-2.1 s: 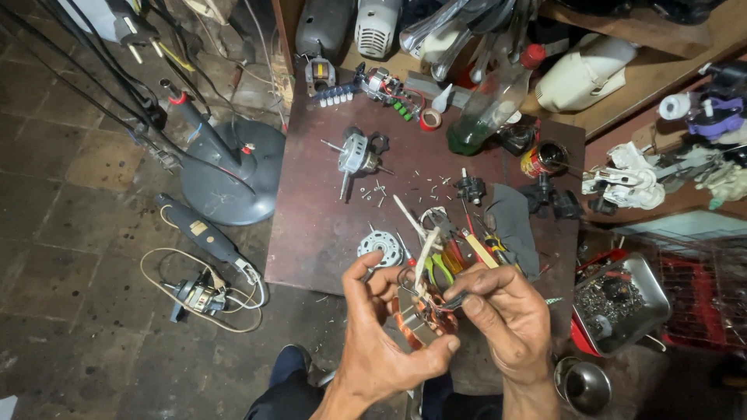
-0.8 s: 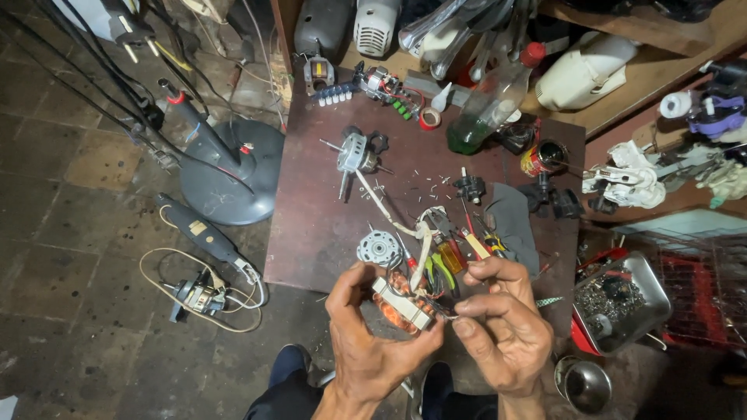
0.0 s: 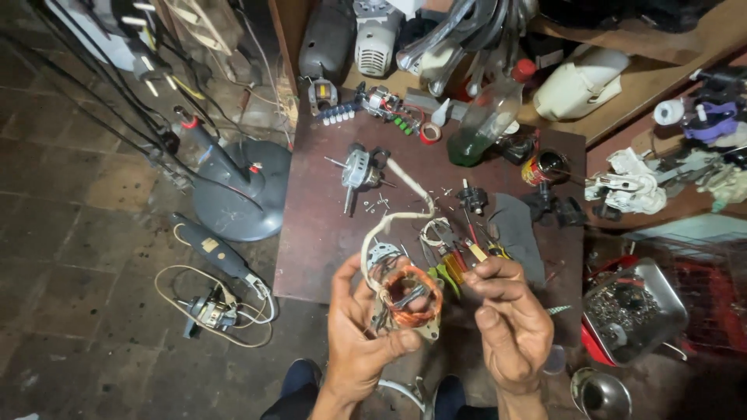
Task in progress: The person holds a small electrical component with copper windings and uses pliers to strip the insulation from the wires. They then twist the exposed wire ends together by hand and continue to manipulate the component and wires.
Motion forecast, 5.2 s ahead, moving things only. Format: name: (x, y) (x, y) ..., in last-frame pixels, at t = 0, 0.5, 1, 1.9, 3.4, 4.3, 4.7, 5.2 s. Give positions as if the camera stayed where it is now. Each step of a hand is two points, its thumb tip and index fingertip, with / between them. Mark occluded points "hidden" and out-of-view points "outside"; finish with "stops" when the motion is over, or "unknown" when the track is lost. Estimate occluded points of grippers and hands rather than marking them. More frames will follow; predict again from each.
copper-wound motor stator with white lead: (409, 299) (434, 322) (438, 318) (427, 306) (449, 293) (447, 290) (467, 296) (469, 307)
left hand: (417, 337)/(369, 256) (434, 362)/(398, 260) (436, 356)/(403, 255) (433, 351)/(382, 253) (448, 336)/(417, 236) (462, 335)/(403, 238) (482, 333)/(415, 248) (476, 331)/(413, 264)
right hand: (486, 311)/(477, 291) (465, 341)/(440, 321) (463, 334)/(450, 331) (478, 322)/(481, 311) (457, 338)/(479, 267) (472, 319)/(471, 246) (492, 321)/(479, 247) (493, 333)/(483, 253)

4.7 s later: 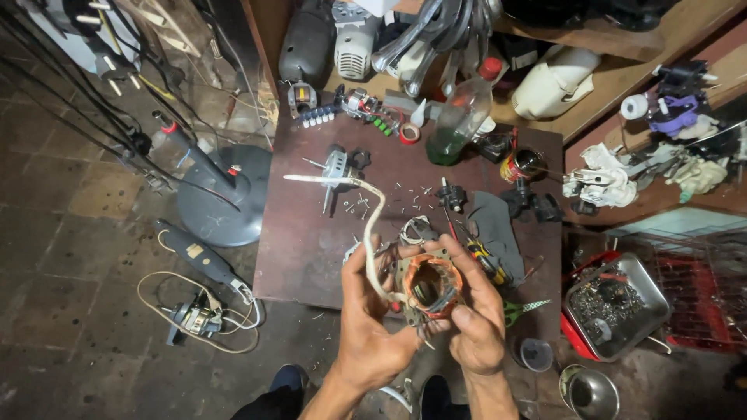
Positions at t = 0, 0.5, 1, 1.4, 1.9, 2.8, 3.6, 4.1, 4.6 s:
copper-wound motor stator with white lead: (432, 285) (434, 295) (435, 303) (436, 307) (432, 311) (432, 312) (427, 308) (430, 314) (430, 318)
left hand: (444, 319)/(379, 238) (440, 319)/(376, 253) (378, 303)/(373, 262) (375, 304)/(373, 263) (416, 333)/(372, 252) (427, 325)/(383, 233) (420, 318)/(386, 239) (410, 325)/(402, 285) (412, 322)/(401, 292)
right hand: (456, 309)/(447, 239) (457, 320)/(450, 244) (469, 326)/(458, 255) (473, 327)/(461, 261) (474, 343)/(466, 267) (462, 373)/(473, 284) (467, 355)/(463, 276) (477, 349)/(467, 301) (478, 351)/(467, 312)

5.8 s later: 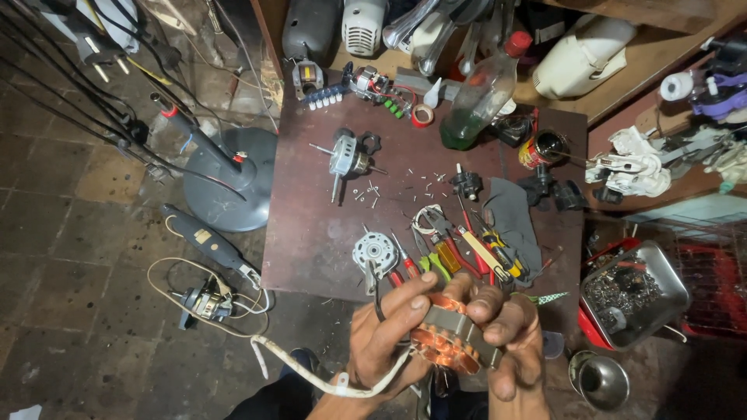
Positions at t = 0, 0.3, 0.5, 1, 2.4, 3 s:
copper-wound motor stator with white lead: (453, 335) (453, 340) (453, 341) (455, 331) (399, 271) (414, 290)
left hand: (436, 349)/(421, 301) (439, 350)/(421, 305) (439, 348)/(421, 307) (437, 342)/(425, 300) (389, 305)/(357, 259) (403, 314)/(377, 264)
right hand: (507, 391)/(495, 335) (508, 396)/(498, 347) (511, 395)/(498, 348) (515, 376)/(499, 326) (401, 357)/(404, 309) (469, 334)/(482, 313)

